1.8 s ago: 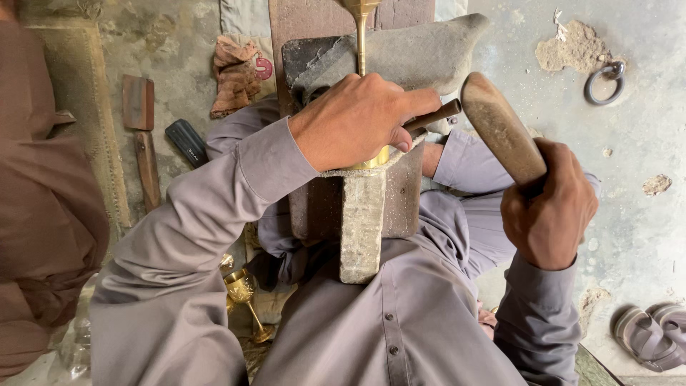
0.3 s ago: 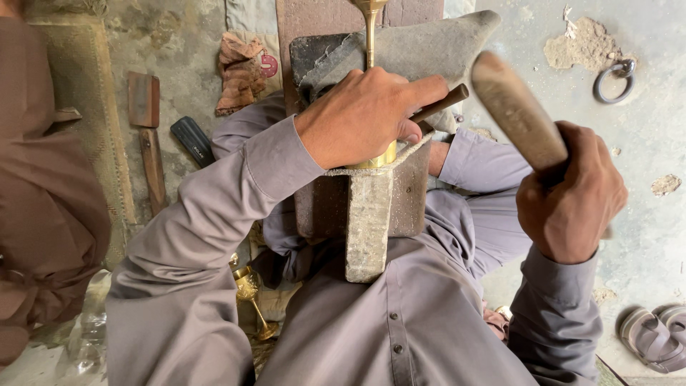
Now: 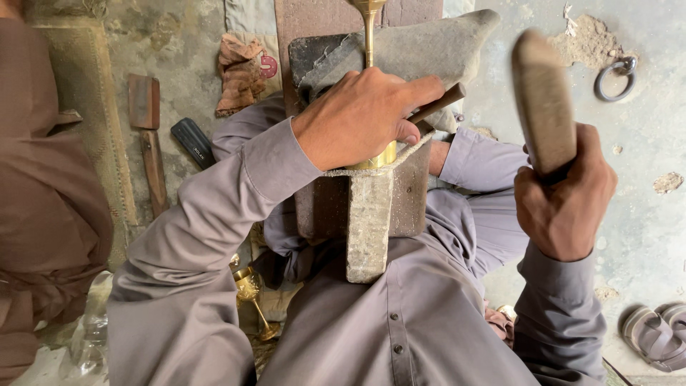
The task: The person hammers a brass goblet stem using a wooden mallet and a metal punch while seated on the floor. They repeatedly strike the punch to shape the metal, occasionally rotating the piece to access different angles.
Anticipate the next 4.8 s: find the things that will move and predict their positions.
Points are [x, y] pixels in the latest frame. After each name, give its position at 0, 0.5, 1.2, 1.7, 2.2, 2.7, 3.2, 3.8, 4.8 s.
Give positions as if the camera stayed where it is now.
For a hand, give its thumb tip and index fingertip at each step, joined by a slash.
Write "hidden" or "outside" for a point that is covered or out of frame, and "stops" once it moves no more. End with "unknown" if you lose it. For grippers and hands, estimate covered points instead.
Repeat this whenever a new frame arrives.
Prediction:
wooden mallet stick: [550, 129] [574, 113] [558, 113] [544, 114] [560, 103] [537, 100] [580, 83] [546, 85] [602, 40]
metal punch: [434, 106] [436, 100] [436, 102] [434, 98] [431, 97] [428, 94] [427, 91] [419, 94] [399, 84]
left hand: [424, 134]/[431, 90] [426, 132]/[435, 83] [427, 133]/[431, 88] [431, 129]/[430, 84] [432, 132]/[428, 85] [431, 133]/[420, 85] [432, 129]/[425, 79] [422, 129]/[411, 85] [405, 115]/[392, 68]
right hand: [537, 168]/[551, 145] [549, 157]/[567, 134] [559, 157]/[572, 128] [586, 146]/[585, 119] [585, 142]/[588, 110] [587, 129]/[587, 100] [578, 119]/[594, 83] [598, 120]/[595, 86] [610, 83]/[586, 50]

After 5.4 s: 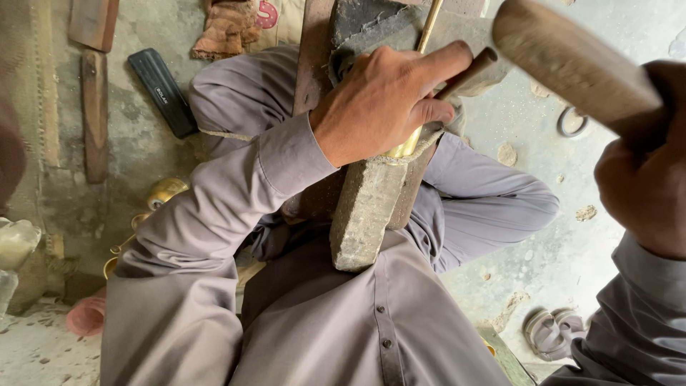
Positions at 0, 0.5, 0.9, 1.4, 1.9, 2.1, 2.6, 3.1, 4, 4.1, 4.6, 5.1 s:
wooden mallet stick: [606, 88] [629, 69] [684, 48] [633, 54] [655, 41] [663, 38] [592, 57] [650, 17] [603, 46] [601, 45] [624, 27] [573, 43]
metal punch: [461, 78] [455, 72] [447, 68] [446, 71] [443, 68] [442, 66] [438, 79] [433, 73] [425, 75] [426, 76] [425, 76] [422, 81]
left hand: [458, 114]/[460, 65] [453, 108]/[459, 55] [451, 106]/[450, 55] [449, 106]/[445, 53] [448, 104]/[443, 49] [446, 104]/[439, 49] [438, 110]/[435, 61] [438, 107]/[428, 65] [435, 108]/[428, 57] [436, 106]/[425, 70] [436, 106]/[420, 71] [434, 106]/[418, 72]
right hand: [651, 127]/[652, 91] [654, 124]/[657, 91] [649, 130]/[655, 100] [649, 125]/[655, 95] [657, 131]/[663, 98] [662, 117]/[668, 77] [676, 75]/[668, 36] [660, 78]/outside [682, 75]/[670, 31] outside/[677, 28] outside [662, 71]/[646, 20]

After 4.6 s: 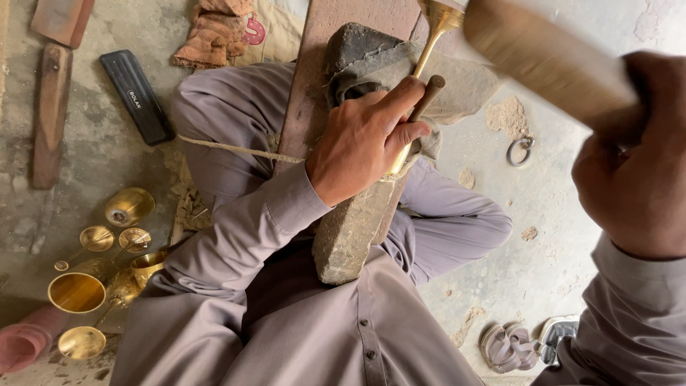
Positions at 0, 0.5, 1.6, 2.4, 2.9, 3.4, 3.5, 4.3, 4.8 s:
wooden mallet stick: [579, 80] [543, 89] [534, 90] [551, 65] [541, 78] [614, 72] [588, 63] [552, 81] [542, 80]
metal punch: [422, 103] [420, 107] [414, 111] [412, 105] [413, 107] [412, 104] [412, 104] [409, 111] [404, 109]
left hand: [430, 129]/[417, 98] [430, 129]/[417, 99] [426, 130]/[415, 98] [423, 127]/[411, 96] [423, 129]/[414, 96] [422, 127]/[408, 98] [424, 127]/[410, 97] [420, 130]/[407, 106] [419, 129]/[404, 110]
right hand: [619, 125]/[628, 79] [605, 116]/[597, 78] [609, 124]/[590, 85] [608, 113]/[601, 68] [608, 121]/[599, 76] [617, 114]/[628, 67] [616, 118]/[630, 68] [619, 114]/[605, 78] [613, 120]/[604, 67]

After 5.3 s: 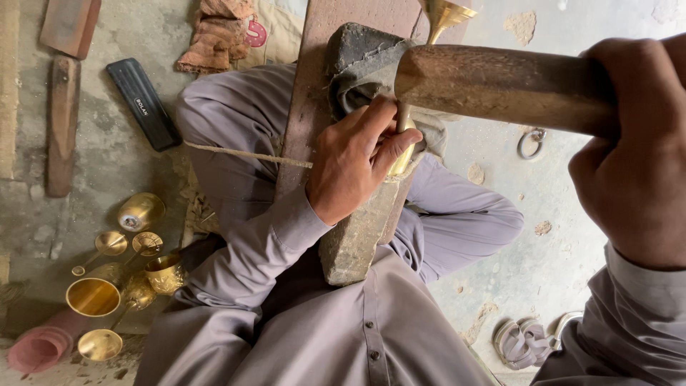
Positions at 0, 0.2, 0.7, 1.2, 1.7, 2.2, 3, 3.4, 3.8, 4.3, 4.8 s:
wooden mallet stick: [541, 90] [530, 94] [568, 56] [538, 62] [584, 99] [534, 115] [545, 137] [544, 122] [539, 121] [530, 121] [547, 123]
metal punch: [403, 118] [402, 121] [402, 115] [400, 114] [444, 112] [445, 123] [459, 135] [455, 128] [452, 124] [449, 127] [434, 128]
left hand: [418, 134]/[402, 118] [419, 136]/[401, 121] [415, 133]/[404, 112] [420, 133]/[399, 125] [454, 143]/[447, 99] [458, 150]/[446, 117] [465, 154]/[464, 120] [462, 150]/[454, 118] [457, 149]/[451, 116] [454, 150]/[454, 112] [448, 154]/[438, 120]
right hand: [624, 112]/[606, 69] [616, 107]/[599, 68] [609, 106]/[621, 46] [604, 116]/[590, 71] [557, 125]/[596, 124] [569, 140]/[587, 125] [563, 155]/[588, 137] [556, 151]/[582, 123] [553, 148]/[576, 127] [552, 148]/[564, 127] [563, 149]/[591, 125]

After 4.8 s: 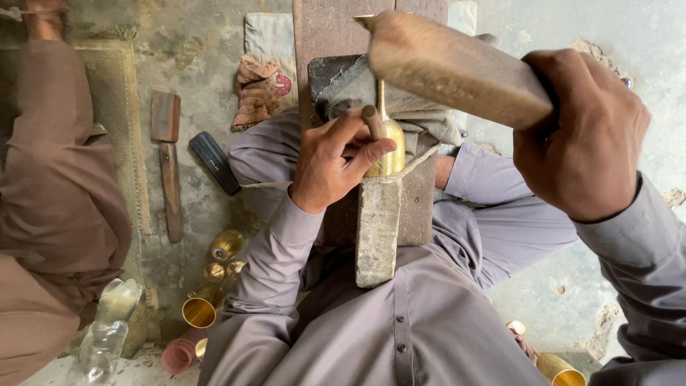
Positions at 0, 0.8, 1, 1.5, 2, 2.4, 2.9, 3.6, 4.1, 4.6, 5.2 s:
wooden mallet stick: [488, 83] [473, 91] [476, 95] [479, 88] [476, 113] [528, 132] [505, 91] [518, 87] [482, 107] [545, 77] [534, 121]
metal punch: [375, 127] [382, 126] [381, 128] [387, 123] [372, 126] [393, 104] [406, 104] [400, 105] [403, 101] [406, 98] [452, 104]
left hand: [394, 146]/[381, 118] [395, 146]/[382, 126] [397, 147]/[384, 124] [398, 147]/[390, 118] [388, 133]/[370, 124] [413, 123]/[388, 98] [424, 123]/[404, 90] [421, 126]/[395, 104] [401, 138]/[383, 129] [425, 123]/[402, 91] [440, 127]/[437, 99]
right hand: [528, 102]/[532, 67] [515, 93]/[511, 78] [525, 101]/[517, 84] [524, 96]/[518, 73] [521, 113]/[529, 106] [506, 167]/[536, 166] [559, 109]/[558, 79] [576, 98]/[575, 78] [567, 114]/[556, 88] [614, 133]/[604, 83] [539, 168]/[551, 143]

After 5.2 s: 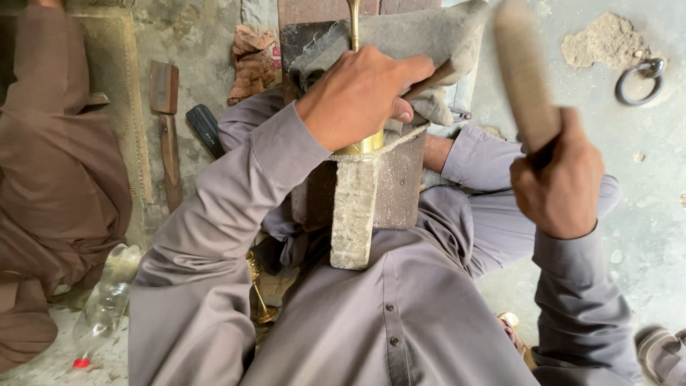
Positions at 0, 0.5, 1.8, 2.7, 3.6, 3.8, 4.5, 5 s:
wooden mallet stick: [533, 102] [502, 142] [522, 72] [441, 225] stops
metal punch: [427, 83] [433, 97] [383, 87] [274, 136] hidden hidden [227, 335] hidden
gray cloth with red stripes: hidden hidden hidden hidden hidden hidden [280, 324] outside
left hand: [415, 109]/[408, 77] [412, 116]/[426, 91] [393, 113]/[374, 86] [298, 140]/[280, 128] [269, 253]/[269, 239] [278, 242]/[275, 238] [250, 339]/[238, 318] outside
right hand: [528, 155]/[542, 126] [499, 181]/[515, 151] [586, 130]/[574, 91] [470, 280]/[430, 250] [444, 293]/[445, 295] [440, 297]/[444, 297] [490, 292]/[489, 278] [446, 358]/[436, 323]

